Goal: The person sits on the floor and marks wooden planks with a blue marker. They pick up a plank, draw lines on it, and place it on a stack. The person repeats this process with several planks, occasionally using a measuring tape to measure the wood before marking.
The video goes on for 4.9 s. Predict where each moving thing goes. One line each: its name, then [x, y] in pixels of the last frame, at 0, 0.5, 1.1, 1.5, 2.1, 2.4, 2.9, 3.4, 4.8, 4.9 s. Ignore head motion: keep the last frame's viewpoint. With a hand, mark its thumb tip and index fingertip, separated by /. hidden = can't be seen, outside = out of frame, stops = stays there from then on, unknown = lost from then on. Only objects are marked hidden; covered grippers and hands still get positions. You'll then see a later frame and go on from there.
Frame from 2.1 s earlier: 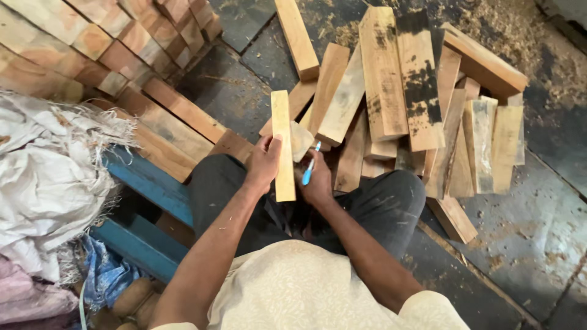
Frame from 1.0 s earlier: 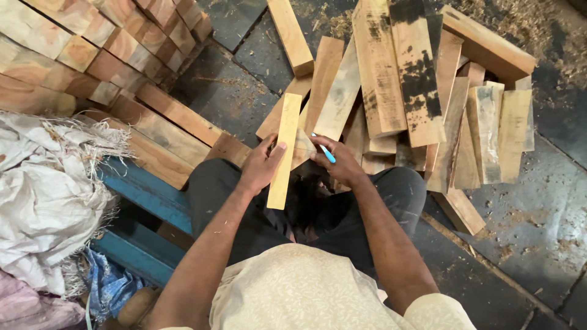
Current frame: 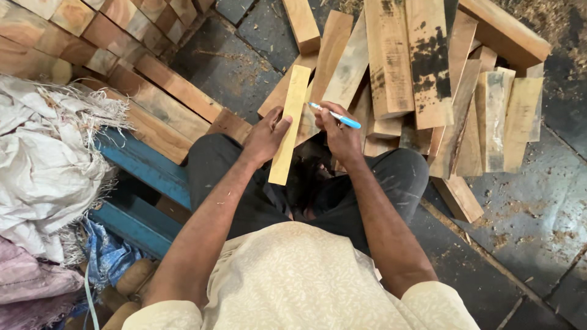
yellow wooden straightedge: [290, 125] [289, 125] [288, 125] [288, 125] [289, 127] [287, 161] [282, 168] [280, 141] [230, 140] [230, 106]
blue and white marker: [335, 116] [332, 113] [324, 119] [326, 120] [332, 170] [321, 154] [316, 160] [333, 137] [411, 140] [397, 128]
pale wooden block with grey stains: [305, 126] [306, 123] [304, 125] [303, 125] [306, 127] [302, 155] [299, 160] [296, 137] [328, 129] [320, 156]
left hand: [290, 118]/[287, 109] [289, 117]/[287, 112] [288, 118]/[284, 109] [288, 118]/[284, 110] [288, 121]/[282, 111] [284, 159]/[281, 145] [278, 169]/[276, 157] [276, 136]/[278, 128] [220, 140]/[227, 135] [234, 126]/[242, 123]
right hand: [324, 110]/[321, 104] [321, 108]/[318, 102] [312, 115]/[312, 107] [313, 114]/[313, 108] [317, 171]/[314, 163] [310, 169]/[319, 155] [307, 179]/[315, 169] [349, 154]/[346, 146] [435, 142]/[410, 118] [413, 145]/[388, 127]

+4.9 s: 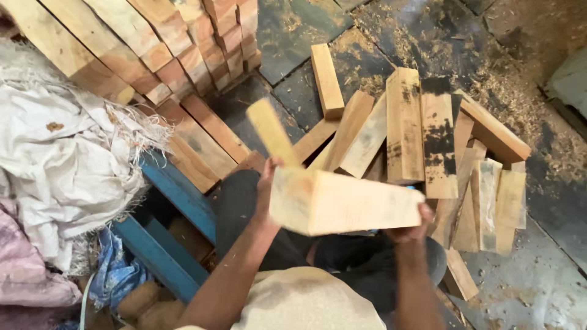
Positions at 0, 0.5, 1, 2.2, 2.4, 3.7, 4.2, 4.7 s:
yellow wooden straightedge: [278, 147] [244, 140] [288, 150] [272, 167] [268, 174] [311, 166] stops
blue and white marker: [410, 189] [374, 176] [336, 168] [347, 155] [325, 149] [356, 160] [350, 159] [350, 160]
pale wooden block with grey stains: [344, 202] [295, 181] [317, 176] [313, 165] [309, 164] [328, 164] stops
left hand: [279, 164]/[283, 162] [253, 152]/[264, 146] [284, 150]/[284, 152] [270, 157]/[274, 156] [263, 165]/[266, 162] [313, 158]/[313, 149] stops
right hand: [424, 205]/[401, 187] [357, 177]/[356, 172] [322, 172]/[325, 167] [335, 169]/[337, 147] [323, 180]/[318, 140] [348, 154]/[344, 151] [341, 154]/[340, 150] [340, 154]/[339, 150]

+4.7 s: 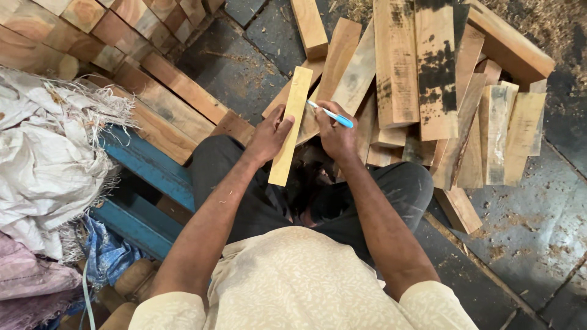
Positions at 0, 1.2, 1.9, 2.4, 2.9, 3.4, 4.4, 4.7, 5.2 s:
yellow wooden straightedge: [291, 126] [252, 119] [284, 133] [288, 133] [286, 134] [287, 133] [195, 156] [207, 142] [205, 145]
blue and white marker: [331, 115] [315, 106] [320, 128] [340, 126] [328, 116] [325, 115] [313, 126] [386, 96] [544, 31]
pale wooden block with grey stains: [307, 124] [292, 125] [303, 124] [308, 126] [306, 129] [305, 129] [295, 111] [365, 98] [496, 58]
left hand: [292, 117]/[293, 108] [246, 111]/[255, 109] [281, 124]/[286, 120] [287, 127]/[285, 116] [287, 125]/[289, 116] [288, 125]/[287, 116] [184, 147]/[194, 147] [197, 134]/[207, 133] [192, 141]/[199, 136]
right hand: [318, 109]/[318, 104] [311, 134]/[304, 94] [290, 139]/[322, 112] [328, 125]/[334, 110] [316, 114]/[314, 109] [312, 113]/[310, 107] [282, 136]/[305, 119] [394, 75]/[388, 72] [504, 22]/[562, 19]

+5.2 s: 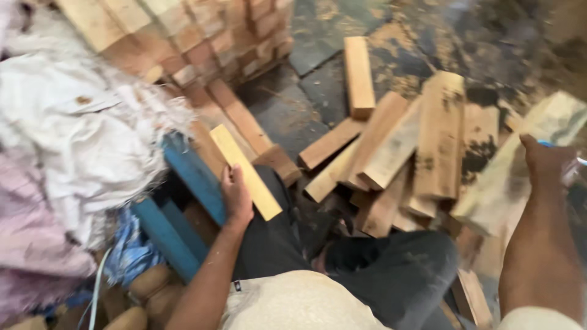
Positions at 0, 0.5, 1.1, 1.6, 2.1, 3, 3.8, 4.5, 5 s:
yellow wooden straightedge: [246, 172] [226, 166] [247, 166] [245, 164] [209, 161] [132, 183] [145, 183] [141, 187] [155, 173]
blue and white marker: [559, 151] [275, 131] [253, 138] [240, 149] [243, 137] [208, 102] [240, 103] [280, 104] [309, 142]
pale wooden block with grey stains: [523, 165] [505, 170] stops
orange-brown wooden block: [204, 147] [204, 147] [204, 147] [204, 147] [204, 147] [230, 151] [226, 140] [268, 147] [285, 156]
left hand: [236, 166]/[241, 163] [215, 160]/[220, 159] [234, 158]/[238, 157] [232, 157]/[236, 153] [202, 157]/[205, 156] [130, 180]/[130, 185] [140, 179]/[138, 185] [145, 188]/[141, 192] [143, 167]/[142, 166]
right hand: [526, 135]/[575, 146] [266, 134]/[269, 129] [238, 147]/[248, 136] [231, 173]/[231, 164] [230, 139]/[241, 140] [202, 109]/[204, 109] [185, 88]/[180, 81] [270, 123]/[282, 99] [297, 154]/[302, 142]

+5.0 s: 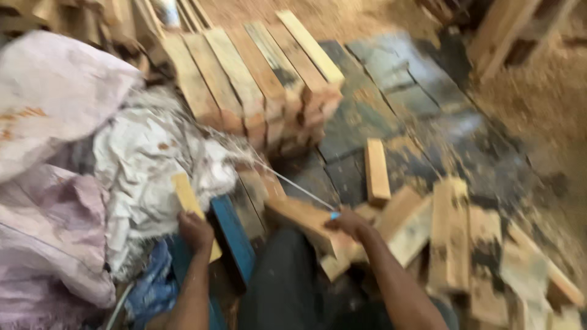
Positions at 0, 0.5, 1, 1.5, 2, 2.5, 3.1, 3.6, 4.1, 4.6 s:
yellow wooden straightedge: [196, 217] [275, 211] [316, 244] [331, 238] [365, 251] stops
blue and white marker: [335, 215] [357, 204] [367, 230] [403, 272] [442, 305] [396, 285] [410, 272] [405, 268] [405, 266] [379, 320]
orange-brown wooden block: [310, 225] [339, 228] [358, 257] [364, 249] [368, 258] [367, 265] stops
left hand: [190, 210]/[187, 210] [269, 207]/[273, 207] [310, 237]/[318, 236] [328, 229]/[332, 232] [370, 243]/[363, 236] [377, 251]/[371, 244] [373, 245]/[368, 242] stops
right hand: [323, 224]/[327, 215] [345, 214]/[351, 203] [360, 242]/[369, 226] [398, 266]/[406, 265] [442, 291]/[430, 281] [377, 275]/[389, 267] [408, 261]/[400, 257] [397, 256]/[393, 253] [397, 255]/[393, 252] [363, 309]/[359, 305]

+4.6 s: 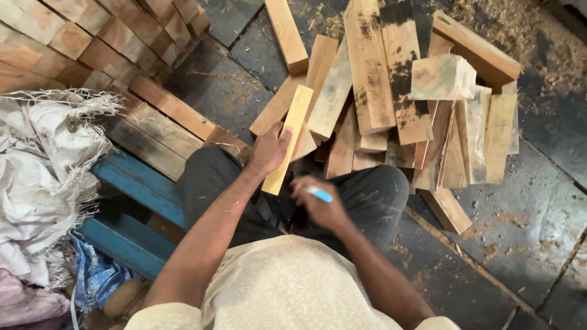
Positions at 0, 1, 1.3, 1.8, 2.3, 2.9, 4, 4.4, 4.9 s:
yellow wooden straightedge: [287, 140] [273, 146] [273, 147] [274, 145] [277, 145] [277, 144] [188, 142] [229, 136] [264, 148]
blue and white marker: [317, 192] [302, 155] [322, 147] [322, 134] [319, 134] [313, 157] [294, 141] [291, 150] [294, 158]
orange-brown wooden block: [304, 143] [290, 145] [289, 145] [290, 145] [292, 145] [294, 146] [311, 156] [284, 134] [283, 149]
left hand: [290, 128]/[285, 126] [273, 137]/[275, 136] [274, 138]/[276, 134] [276, 137]/[275, 131] [278, 137]/[274, 131] [279, 136]/[274, 129] [178, 136]/[192, 134] [222, 130]/[231, 125] [263, 140]/[265, 137]
right hand: [299, 191]/[295, 189] [275, 157]/[304, 141] [313, 141]/[318, 131] [311, 127]/[307, 122] [306, 129]/[303, 124] [296, 160]/[305, 166] [291, 149]/[301, 132] [262, 158]/[294, 137] [274, 160]/[288, 157]

